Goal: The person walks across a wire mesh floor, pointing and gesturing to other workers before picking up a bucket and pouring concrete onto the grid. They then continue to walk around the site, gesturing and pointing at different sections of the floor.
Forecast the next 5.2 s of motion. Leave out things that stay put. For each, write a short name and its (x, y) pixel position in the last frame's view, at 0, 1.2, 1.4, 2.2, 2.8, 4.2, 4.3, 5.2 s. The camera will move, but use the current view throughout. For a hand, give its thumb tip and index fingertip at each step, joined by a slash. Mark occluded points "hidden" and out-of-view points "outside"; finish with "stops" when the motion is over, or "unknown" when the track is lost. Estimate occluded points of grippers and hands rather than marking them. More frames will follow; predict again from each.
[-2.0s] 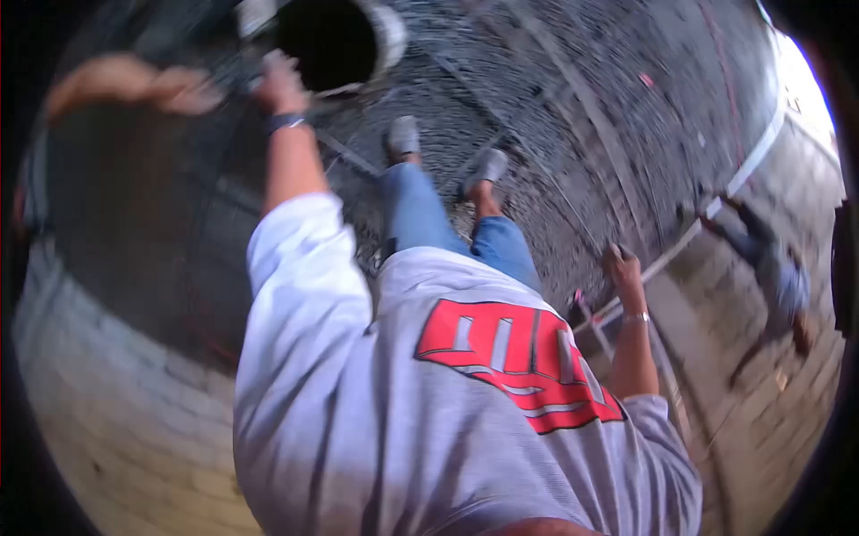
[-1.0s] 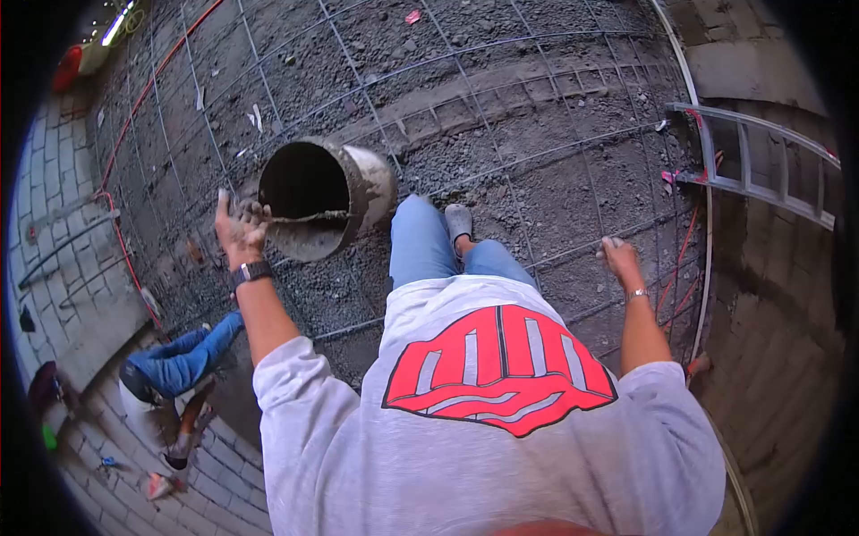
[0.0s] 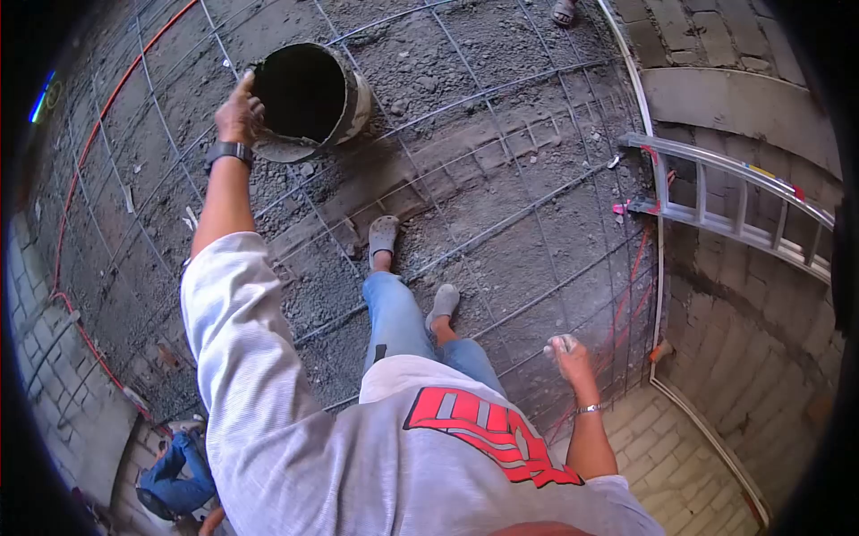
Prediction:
cement-stained white bucket: (309, 102) (319, 117) stops
left hand: (251, 73)/(252, 89) (384, 396)/(378, 393) (400, 392)/(394, 386) (393, 406)/(377, 402) (395, 406)/(373, 398) (383, 421)/(367, 415) (385, 418)/(364, 408) (414, 415)/(405, 405)
right hand: (556, 340)/(554, 346) (576, 353)/(571, 359) (587, 342)/(582, 346) (581, 366)/(577, 364) (694, 306)/(696, 291) (769, 361)/(794, 312) (719, 362)/(744, 319) (594, 356)/(589, 356)

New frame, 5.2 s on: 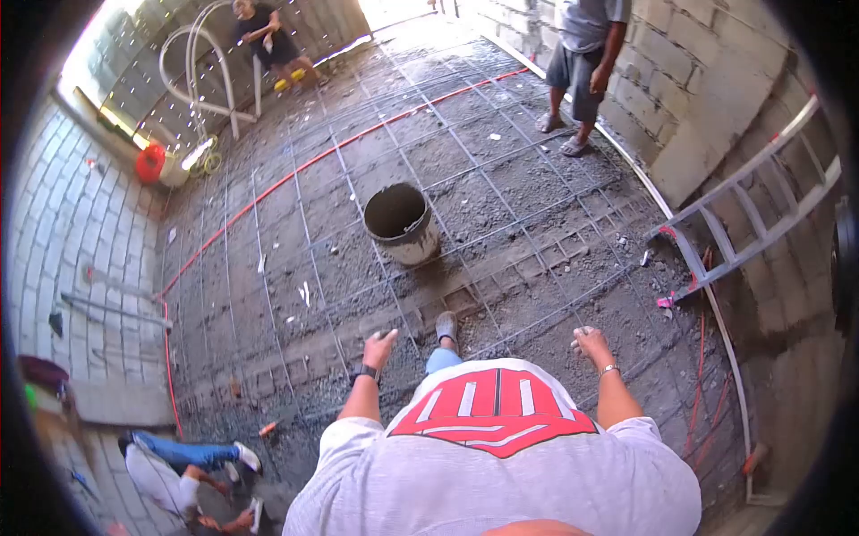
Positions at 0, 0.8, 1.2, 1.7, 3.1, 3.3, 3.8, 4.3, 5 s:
left hand: (396, 332)/(395, 336) (391, 384)/(377, 388) (387, 364)/(384, 371) (389, 391)/(372, 395) (374, 353)/(358, 353) (370, 339)/(360, 344) (410, 294)/(365, 260) (400, 249)/(353, 214) (411, 256)/(368, 224)
right hand: (576, 335)/(576, 342) (585, 367)/(585, 372) (582, 380)/(583, 384) (576, 370)/(578, 375) (585, 359)/(585, 367) (587, 344)/(587, 348) (453, 287)/(456, 245) (452, 260)/(467, 218) (457, 268)/(467, 226)

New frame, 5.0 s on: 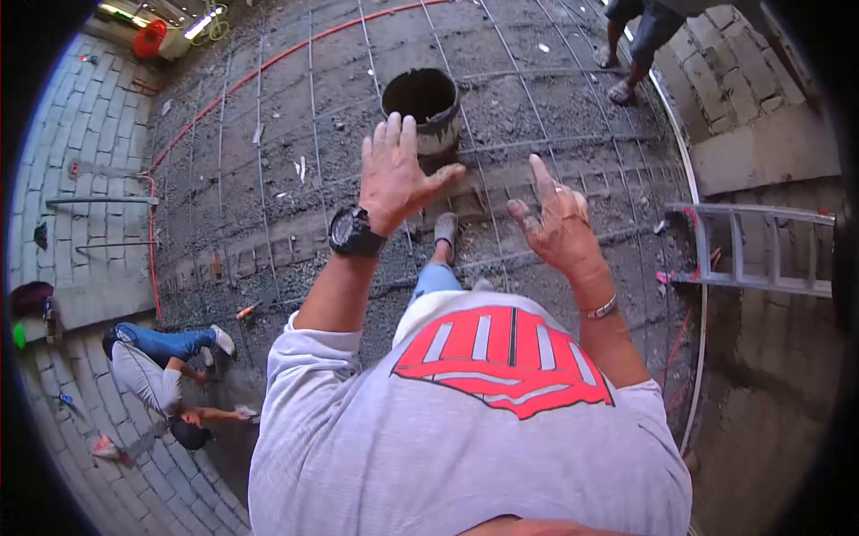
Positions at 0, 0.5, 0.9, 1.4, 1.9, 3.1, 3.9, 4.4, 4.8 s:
left hand: (456, 178)/(405, 122) (482, 201)/(460, 146) (527, 208)/(512, 150) (506, 184)/(502, 131) (517, 205)/(514, 156) (571, 225)/(573, 179) (516, 197)/(479, 135) (490, 197)/(444, 134) (469, 218)/(426, 165)
right hand: (515, 212)/(539, 163) (529, 250)/(565, 214) (552, 267)/(587, 229) (580, 260)/(609, 231) (677, 476)/(674, 484) (649, 518)/(644, 521) (536, 235)/(558, 194) (524, 228)/(549, 177) (507, 244)/(538, 189)

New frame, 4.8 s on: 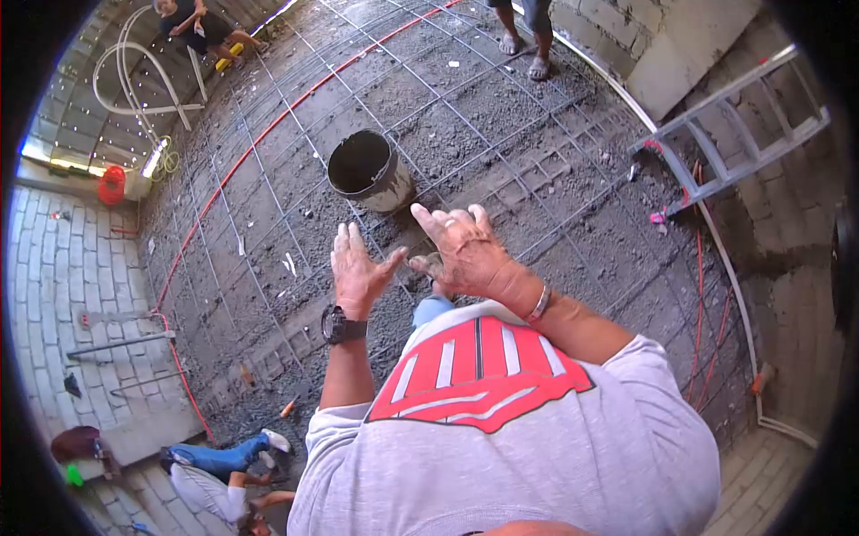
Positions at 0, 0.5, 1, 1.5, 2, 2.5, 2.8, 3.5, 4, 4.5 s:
left hand: (399, 254)/(348, 226) (402, 226)/(350, 193) (413, 236)/(360, 202) (339, 240)/(278, 226) (315, 310)/(271, 318) (380, 430)/(339, 445) (377, 463)/(341, 475) outside outside outside
right hand: (421, 263)/(425, 206) (441, 246)/(451, 190) (427, 240)/(428, 183) (346, 232)/(322, 192) (340, 276)/(311, 253) (391, 385)/(361, 369) (379, 453)/(347, 440) outside outside outside

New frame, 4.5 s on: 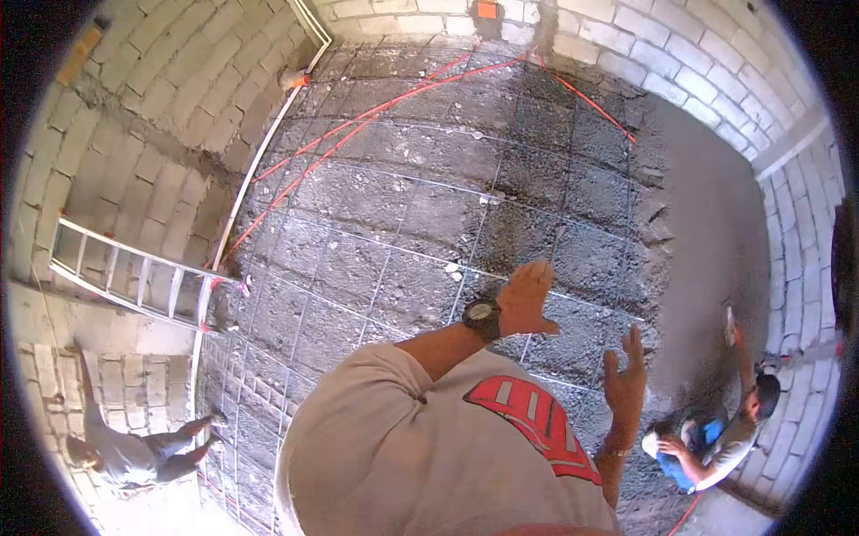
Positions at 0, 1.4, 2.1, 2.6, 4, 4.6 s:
left hand: (553, 326)/(550, 267) (440, 145)/(402, 124) (497, 55)/(477, 35) (469, 42)/(458, 20) (507, 59)/(498, 28) (481, 71)/(489, 49)
right hand: (610, 355)/(637, 327) (509, 113)/(517, 91) (541, 55)/(549, 44) (509, 57)/(524, 52) (537, 60)/(549, 51) (502, 72)/(528, 74)

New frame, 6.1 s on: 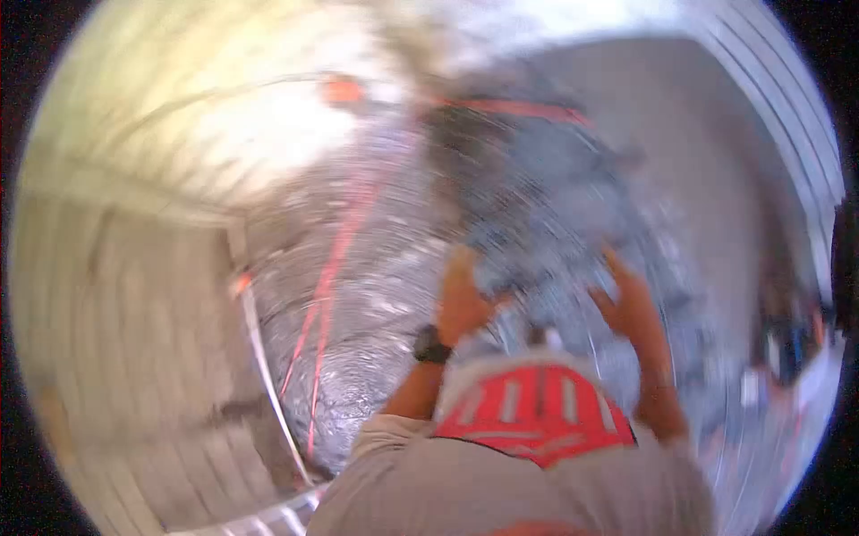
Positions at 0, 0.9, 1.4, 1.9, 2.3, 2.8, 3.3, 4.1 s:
left hand: (511, 298)/(472, 252) (317, 331)/(260, 329) (327, 356)/(268, 351) unknown
right hand: (594, 289)/(606, 249) (511, 294)/(507, 254) (524, 325)/(524, 283) (522, 335)/(522, 294) (524, 341)/(525, 299) (534, 337)/(534, 293) (537, 331)/(533, 296) (553, 318)/(554, 277)

